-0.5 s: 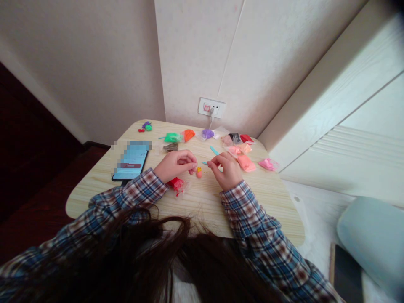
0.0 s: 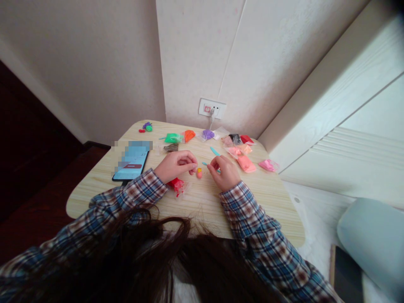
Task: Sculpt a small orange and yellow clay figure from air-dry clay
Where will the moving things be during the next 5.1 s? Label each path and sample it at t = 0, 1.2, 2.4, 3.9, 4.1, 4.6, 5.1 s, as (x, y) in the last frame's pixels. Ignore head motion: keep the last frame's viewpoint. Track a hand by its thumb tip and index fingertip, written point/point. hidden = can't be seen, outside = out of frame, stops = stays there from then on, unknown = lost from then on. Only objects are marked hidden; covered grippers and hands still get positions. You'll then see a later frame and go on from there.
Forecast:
right hand: (209, 165)/(210, 169) (212, 168)/(208, 170) (212, 169)/(206, 167) (201, 170)/(199, 171) (202, 170)/(199, 171) (202, 168)/(200, 171) (205, 165)/(202, 167)

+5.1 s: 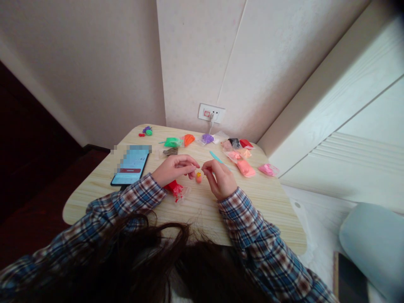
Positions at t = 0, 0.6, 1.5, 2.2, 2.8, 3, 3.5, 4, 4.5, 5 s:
left hand: (198, 169)/(199, 169) (197, 170)/(198, 172) (193, 171)/(197, 172) (197, 174)/(192, 175) (191, 170)/(195, 171) (191, 169)/(196, 170) (192, 169)/(196, 171) (192, 169)/(196, 171) (191, 169)/(195, 171) (189, 170)/(191, 170)

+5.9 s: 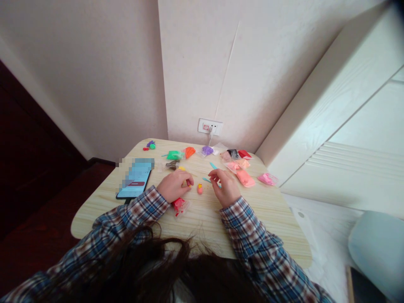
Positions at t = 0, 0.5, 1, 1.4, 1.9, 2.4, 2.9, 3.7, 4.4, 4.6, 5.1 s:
small orange and yellow clay figure: (200, 189) (200, 189) (200, 189) (200, 189) (200, 189) (200, 189) (200, 189) (200, 189) (200, 188) (200, 187) (197, 180)
left hand: (189, 188)/(192, 187) (194, 188)/(193, 189) (192, 187)/(193, 189) (192, 187)/(194, 189) (193, 186)/(194, 188) (189, 187)/(195, 188) (191, 188)/(196, 188) (194, 188)/(197, 185) (200, 195)/(203, 183) (200, 192)/(202, 186) (199, 187)/(197, 178)
right hand: (213, 180)/(208, 177) (213, 179)/(209, 179) (214, 180)/(209, 180) (214, 180)/(208, 177) (213, 180)/(208, 177) (214, 180)/(209, 178) (214, 180)/(209, 178) (213, 180)/(208, 180) (216, 179)/(209, 179) (213, 179)/(208, 180) (209, 177)/(214, 188)

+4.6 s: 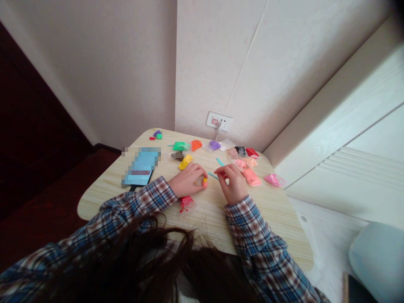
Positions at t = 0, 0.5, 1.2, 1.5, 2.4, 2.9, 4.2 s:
left hand: (205, 186)/(207, 180) (204, 181)/(203, 172) (207, 184)/(209, 178) (205, 182)/(207, 177) stops
right hand: (219, 174)/(214, 175) (216, 172)/(219, 183) (212, 175)/(215, 180) (212, 176)/(214, 178) (218, 174)/(212, 175) (219, 174)/(214, 175) (210, 177)/(206, 172)

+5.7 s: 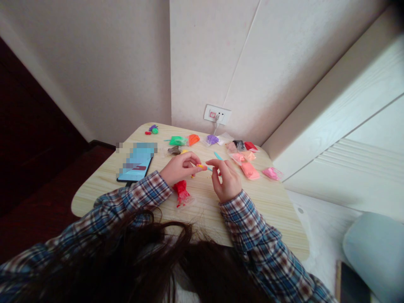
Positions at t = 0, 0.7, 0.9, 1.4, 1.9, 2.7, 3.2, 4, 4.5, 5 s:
right hand: (215, 170)/(206, 165) (215, 173)/(201, 169) (215, 171)/(203, 166) (205, 172)/(204, 169) (205, 173)/(203, 169) (205, 173)/(204, 169) (206, 173)/(204, 169) stops

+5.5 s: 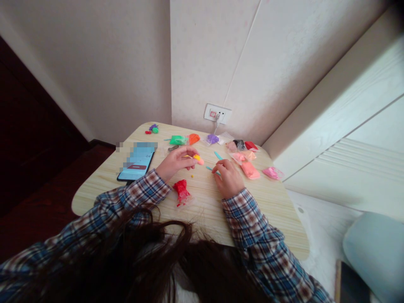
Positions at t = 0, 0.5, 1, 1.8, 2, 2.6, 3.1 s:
small orange and yellow clay figure: (199, 159) (200, 163) (202, 169) (204, 173) stops
left hand: (199, 162)/(198, 156) (200, 164)/(202, 161) (203, 170)/(204, 166) (203, 176)/(205, 170) stops
right hand: (216, 174)/(212, 174) (212, 173)/(210, 174) (213, 167)/(214, 170) (207, 171)/(207, 172) stops

